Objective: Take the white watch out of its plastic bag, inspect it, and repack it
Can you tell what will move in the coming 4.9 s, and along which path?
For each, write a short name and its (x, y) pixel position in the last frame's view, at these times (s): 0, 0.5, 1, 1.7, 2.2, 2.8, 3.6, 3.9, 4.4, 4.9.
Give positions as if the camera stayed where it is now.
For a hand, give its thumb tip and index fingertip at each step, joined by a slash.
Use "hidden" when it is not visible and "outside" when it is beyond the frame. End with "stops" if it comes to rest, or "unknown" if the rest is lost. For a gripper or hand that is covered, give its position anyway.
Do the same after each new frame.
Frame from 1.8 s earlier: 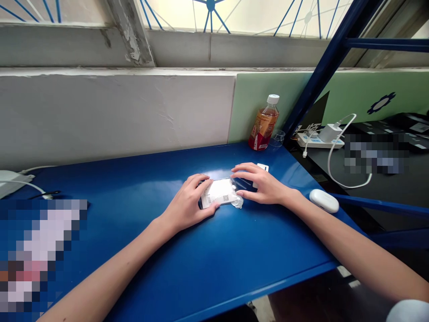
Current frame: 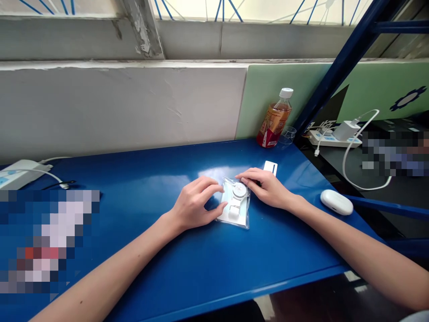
white wristwatch: (238, 194) (234, 194) (233, 196) (239, 186) (238, 187) (235, 187) (234, 188) (234, 187) (232, 181) (235, 184)
clear plastic bag with white label: (235, 203) (236, 206) (234, 206) (239, 191) (236, 192) (235, 193) (233, 193) (233, 194) (228, 186) (229, 185)
small round plastic disc: hidden hidden hidden (221, 190) (230, 167) stops
left hand: (224, 202)/(224, 195) (227, 202)/(232, 186) (221, 191)/(225, 188) (214, 197)/(221, 195) (231, 215)/(226, 174) (227, 213)/(226, 176) (227, 211)/(225, 176) (229, 214)/(225, 176) (215, 194)/(221, 174) (222, 198)/(223, 175)
right hand: (243, 181)/(234, 180) (240, 223)/(229, 180) (239, 221)/(229, 181) (242, 205)/(237, 172) (241, 204)/(235, 172) (248, 211)/(236, 170) (247, 212)/(235, 172) (247, 211)/(235, 172) (246, 188)/(242, 180) (245, 193)/(237, 170)

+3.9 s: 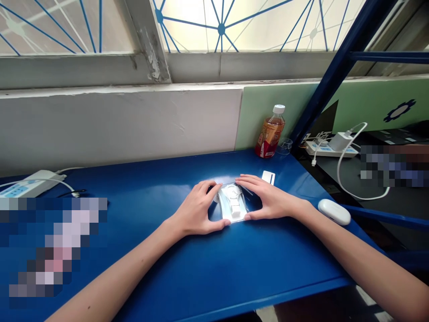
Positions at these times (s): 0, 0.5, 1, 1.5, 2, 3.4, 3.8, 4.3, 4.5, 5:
clear plastic bag with white label: (233, 203) (228, 195) (228, 194) (227, 199) (229, 200) (230, 209) (233, 198) stops
left hand: (228, 223)/(224, 186) (215, 204)/(221, 184) (221, 207)/(222, 185) (223, 209)/(221, 188) (225, 215)/(222, 189) (215, 207)/(223, 205) (226, 208)/(225, 186) (226, 210)/(225, 191) stops
right hand: (246, 221)/(235, 182) (245, 198)/(241, 190) (244, 203)/(236, 180) (244, 208)/(236, 183) (245, 213)/(237, 188) (245, 197)/(242, 197) (244, 188)/(243, 188) (245, 210)/(236, 191) (244, 211)/(236, 191) (249, 198)/(239, 190)

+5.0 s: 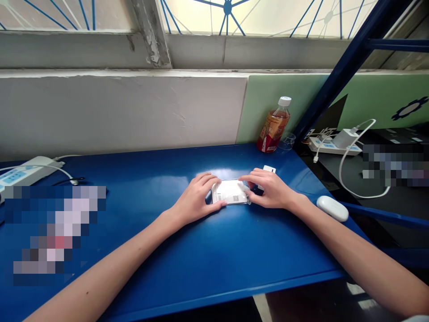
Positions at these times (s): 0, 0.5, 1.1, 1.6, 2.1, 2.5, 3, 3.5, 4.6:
white wristwatch: hidden hidden hidden hidden hidden (243, 187) (249, 187) (252, 187) (250, 168)
right hand: (248, 191)/(238, 183) (248, 189)/(239, 187) (251, 185)/(243, 181) (243, 189)/(239, 188) (241, 195)/(236, 189) (248, 189)/(242, 184) (250, 194)/(243, 183) (251, 194)/(247, 188) (256, 172)/(248, 168)

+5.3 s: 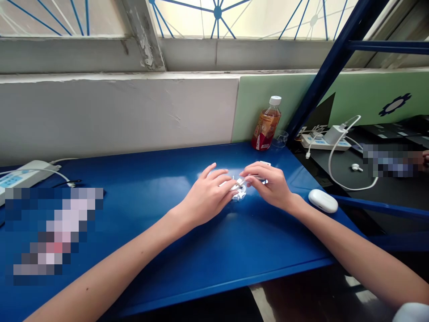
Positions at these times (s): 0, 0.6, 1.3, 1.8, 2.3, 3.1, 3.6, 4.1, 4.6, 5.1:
white wristwatch: (241, 182) (222, 163) (221, 163) (220, 163) (221, 163) (222, 161) (224, 163) (225, 164) (221, 154) (226, 157)
left hand: (235, 190)/(238, 188) (234, 178)/(247, 189) (228, 175)/(239, 185) (228, 176)/(240, 187) (228, 176)/(241, 187) (225, 169)/(235, 176) (235, 179)/(242, 187) (232, 179)/(237, 181) (230, 167)/(229, 180) (230, 167)/(241, 179)
right hand: (246, 178)/(243, 178) (220, 137)/(202, 146) (221, 142)/(200, 149) (221, 138)/(198, 152) (222, 141)/(198, 153) (221, 136)/(216, 143) (216, 156)/(202, 146) (216, 158)/(205, 145) (217, 140)/(204, 142) (216, 156)/(204, 146)

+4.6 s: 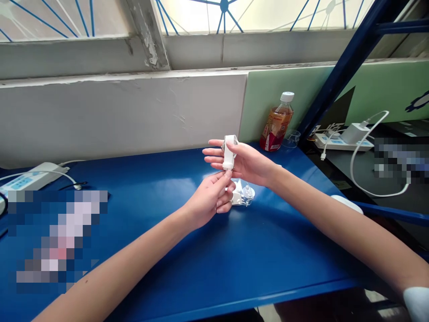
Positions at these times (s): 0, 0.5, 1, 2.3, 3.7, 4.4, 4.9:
white wristwatch: (229, 156) (235, 159) (232, 163) (229, 167) (238, 178) (253, 182) (247, 188)
clear plastic bag with white label: (241, 194) (241, 194) (241, 194) (241, 194) (241, 194) (228, 193) (227, 191)
left hand: (239, 170)/(238, 184) (239, 170)/(251, 183) (241, 177)/(250, 188) (243, 177)/(249, 182) (231, 186)/(234, 175) (228, 204)/(225, 180) (226, 201)/(225, 181)
right hand: (225, 140)/(210, 142) (223, 158)/(211, 147) (227, 144)/(208, 151) (223, 151)/(205, 153) (246, 173)/(239, 172) (261, 175)/(258, 179) (249, 184)/(251, 183)

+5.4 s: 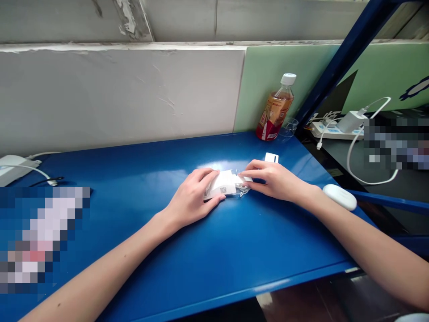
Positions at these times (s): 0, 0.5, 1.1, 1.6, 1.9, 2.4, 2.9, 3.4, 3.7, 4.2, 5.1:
clear plastic bag with white label: (225, 184) (224, 184) (224, 184) (223, 184) (223, 185) (223, 185) (223, 185) (223, 185) (227, 187) (234, 179) (238, 190)
left hand: (223, 196)/(222, 173) (222, 196)/(222, 174) (221, 196)/(219, 170) (222, 196)/(222, 175) (223, 198)/(224, 183) (223, 198)/(224, 184) (222, 198)/(224, 186) (222, 196)/(224, 182) (222, 200)/(228, 183) (220, 193)/(222, 180) (226, 193)/(233, 177)
right hand: (245, 184)/(238, 181) (251, 178)/(241, 175) (243, 193)/(229, 172) (248, 177)/(241, 171) (241, 190)/(230, 180) (238, 193)/(228, 181) (238, 193)/(228, 185) (244, 181)/(230, 176) (242, 182)/(230, 178) (250, 166)/(248, 170) (248, 171)/(244, 175)

